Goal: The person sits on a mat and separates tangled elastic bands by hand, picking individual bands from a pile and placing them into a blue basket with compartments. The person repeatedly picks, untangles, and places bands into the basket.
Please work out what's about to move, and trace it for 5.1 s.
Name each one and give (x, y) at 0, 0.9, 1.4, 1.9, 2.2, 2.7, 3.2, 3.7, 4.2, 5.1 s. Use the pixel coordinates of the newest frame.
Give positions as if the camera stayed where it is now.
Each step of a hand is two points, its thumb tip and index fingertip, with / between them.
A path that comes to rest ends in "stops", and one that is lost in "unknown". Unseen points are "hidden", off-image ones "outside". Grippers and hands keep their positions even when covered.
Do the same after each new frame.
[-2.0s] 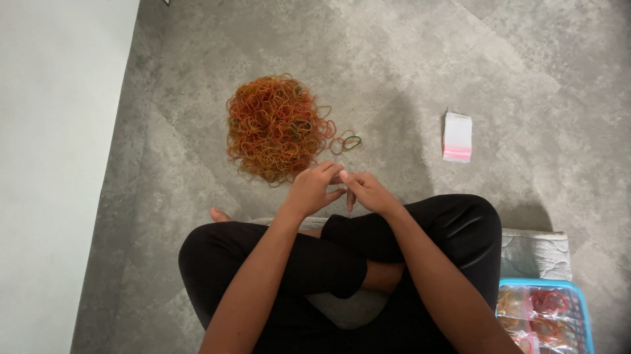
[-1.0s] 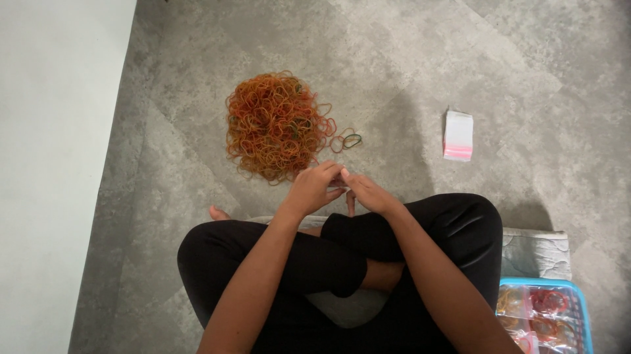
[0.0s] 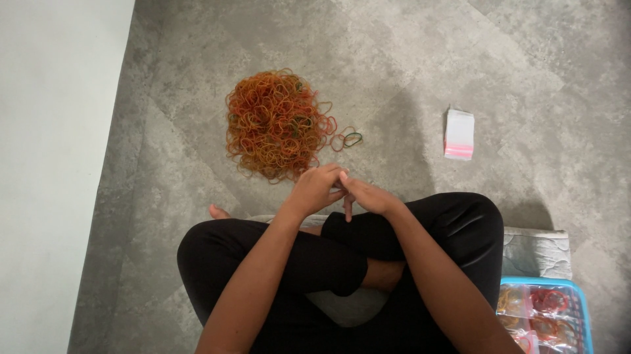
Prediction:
small clear zip bag: (337, 185) (337, 182) (337, 182) (336, 182) (330, 178) (326, 172) (312, 163) (286, 155) (281, 152) (299, 146)
left hand: (347, 193)/(344, 180) (342, 195)/(343, 175) (341, 195)/(339, 180) (341, 194)/(338, 181) (336, 187)/(335, 171) (331, 180)/(332, 164) (319, 170)/(316, 154) (296, 159)/(285, 151) (289, 155)/(281, 154) (310, 152)/(298, 135)
right hand: (343, 174)/(326, 191) (341, 165)/(325, 174) (342, 166)/(326, 178) (341, 167)/(327, 169) (346, 166)/(326, 172) (346, 166)/(324, 174) (346, 166)/(343, 164) (317, 149)/(319, 143) (281, 126)/(287, 121) (322, 125)/(324, 119)

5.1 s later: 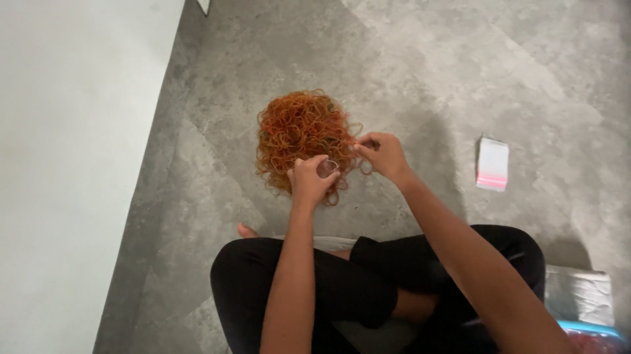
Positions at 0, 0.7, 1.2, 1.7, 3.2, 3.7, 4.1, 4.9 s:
small clear zip bag: (327, 168) (348, 184) (351, 189) (353, 193) (326, 168) (328, 168) (333, 168) (343, 172)
red rubber band: (355, 147) (363, 182) (359, 191) (356, 193) hidden hidden hidden hidden
left hand: (338, 175)/(327, 158) (352, 195)/(353, 172) (355, 199)/(356, 181) (358, 202)/(357, 189) (338, 175)/(324, 156) (342, 176)/(328, 155) (345, 176)/(332, 155) (353, 180)/(344, 158)
right hand: (352, 149)/(353, 143) (372, 181)/(373, 178) (363, 190)/(361, 186) (357, 190)/(351, 191) (367, 174)/(368, 170) (360, 160)/(364, 151) (358, 159)/(358, 157) (390, 160)/(385, 153)

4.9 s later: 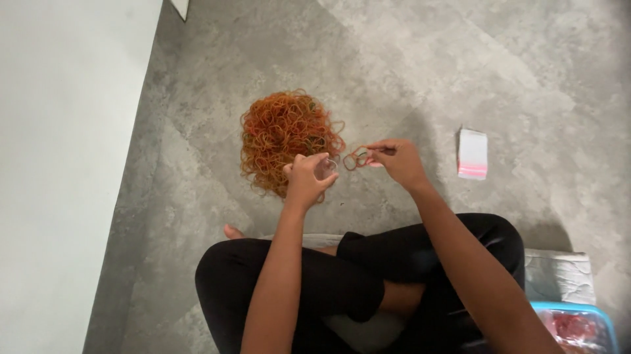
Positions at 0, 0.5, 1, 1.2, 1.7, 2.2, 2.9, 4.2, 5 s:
small clear zip bag: (326, 168) (339, 178) (336, 183) (339, 186) (344, 190) (347, 196) (343, 186) (344, 178) (346, 182)
red rubber band: (360, 153) (356, 175) (349, 184) (344, 190) hidden hidden hidden hidden hidden
left hand: (337, 175)/(327, 155) (347, 188)/(341, 165) (348, 194)/(341, 169) (349, 196)/(345, 177) (351, 197)/(345, 188) (353, 200)/(344, 197) (346, 195)/(345, 178) (327, 171)/(328, 169) (351, 198)/(348, 170)
right hand: (371, 154)/(367, 147) (361, 173)/(362, 166) (356, 181)/(353, 174) (350, 188)/(347, 183) (355, 188)/(345, 200) (352, 185)/(340, 205) (357, 176)/(349, 181) (361, 179)/(354, 175) (357, 181)/(346, 177)

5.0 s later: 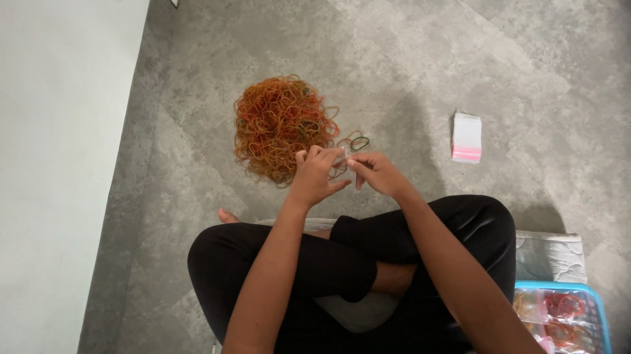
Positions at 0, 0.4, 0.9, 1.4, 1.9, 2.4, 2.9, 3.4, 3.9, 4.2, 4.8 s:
small clear zip bag: (340, 164) (342, 167) (343, 165) (325, 154) (313, 148) (316, 149) (315, 151) (323, 152) (332, 162) (333, 167) (334, 172)
red rubber band: (344, 146) (344, 146) (344, 146) (344, 146) (344, 146) (344, 146) (347, 141) (350, 145) (348, 160) (343, 169) (336, 172)
left hand: (345, 181)/(342, 152) (348, 181)/(343, 155) (347, 181)/(343, 158) (338, 164)/(325, 140) (327, 156)/(311, 134) (328, 158)/(315, 135) (326, 159)/(314, 138) (332, 162)/(322, 140) (339, 174)/(334, 152) (338, 176)/(335, 155) (342, 175)/(336, 162)
right hand: (350, 163)/(340, 159) (350, 159)/(334, 167) (353, 160)/(338, 161) (369, 138)/(354, 143) (356, 149)/(364, 140) (351, 143)/(352, 141) (351, 142)/(355, 142) (359, 141)/(359, 139) (357, 154)/(358, 151) (348, 162)/(350, 159) (346, 171)/(336, 165)

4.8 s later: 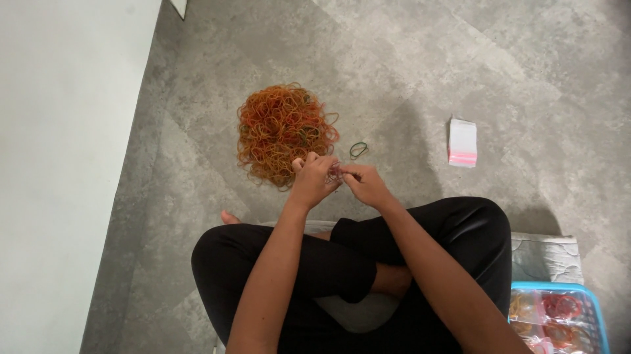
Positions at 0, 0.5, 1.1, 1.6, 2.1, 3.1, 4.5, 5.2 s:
small clear zip bag: (333, 174) (337, 180) (333, 167) (333, 166) (323, 161) (323, 161) (329, 168) (332, 174)
red rubber band: hidden hidden hidden hidden hidden (343, 142) (340, 168) (334, 173)
left hand: (342, 178)/(336, 165) (342, 185)/(340, 175) (340, 177)/(334, 156) (341, 174)/(334, 158) (331, 173)/(323, 151) (332, 171)/(324, 152) (335, 180)/(331, 157) (341, 176)/(333, 166)
right hand: (345, 174)/(335, 168) (339, 171)/(332, 192) (342, 158)/(336, 177) (343, 156)/(338, 175) (344, 150)/(346, 146) (350, 143)/(354, 142) (348, 167)/(349, 161) (340, 174)/(332, 171)

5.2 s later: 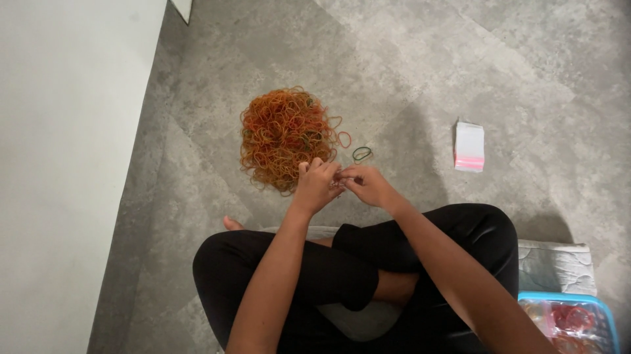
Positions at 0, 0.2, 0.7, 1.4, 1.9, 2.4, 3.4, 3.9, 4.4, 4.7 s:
small clear zip bag: (336, 180) (338, 177) (340, 182) (335, 172) (335, 177) (335, 170) (339, 155) (337, 167) (320, 154) (296, 146)
left hand: (345, 182)/(337, 172) (342, 185)/(337, 175) (344, 190)/(344, 174) (341, 182)/(339, 159) (344, 183)/(343, 162) (341, 178)/(339, 158) (339, 173)/(332, 142) (351, 183)/(341, 155) (337, 163)/(322, 144) (312, 146)/(292, 134)
right hand: (343, 180)/(336, 177) (339, 181)/(333, 186) (343, 173)/(337, 195) (347, 164)/(339, 174) (337, 173)/(330, 178) (342, 169)/(335, 162) (354, 148)/(345, 152) (346, 167)/(341, 166) (352, 149)/(344, 148) (331, 194)/(325, 183)

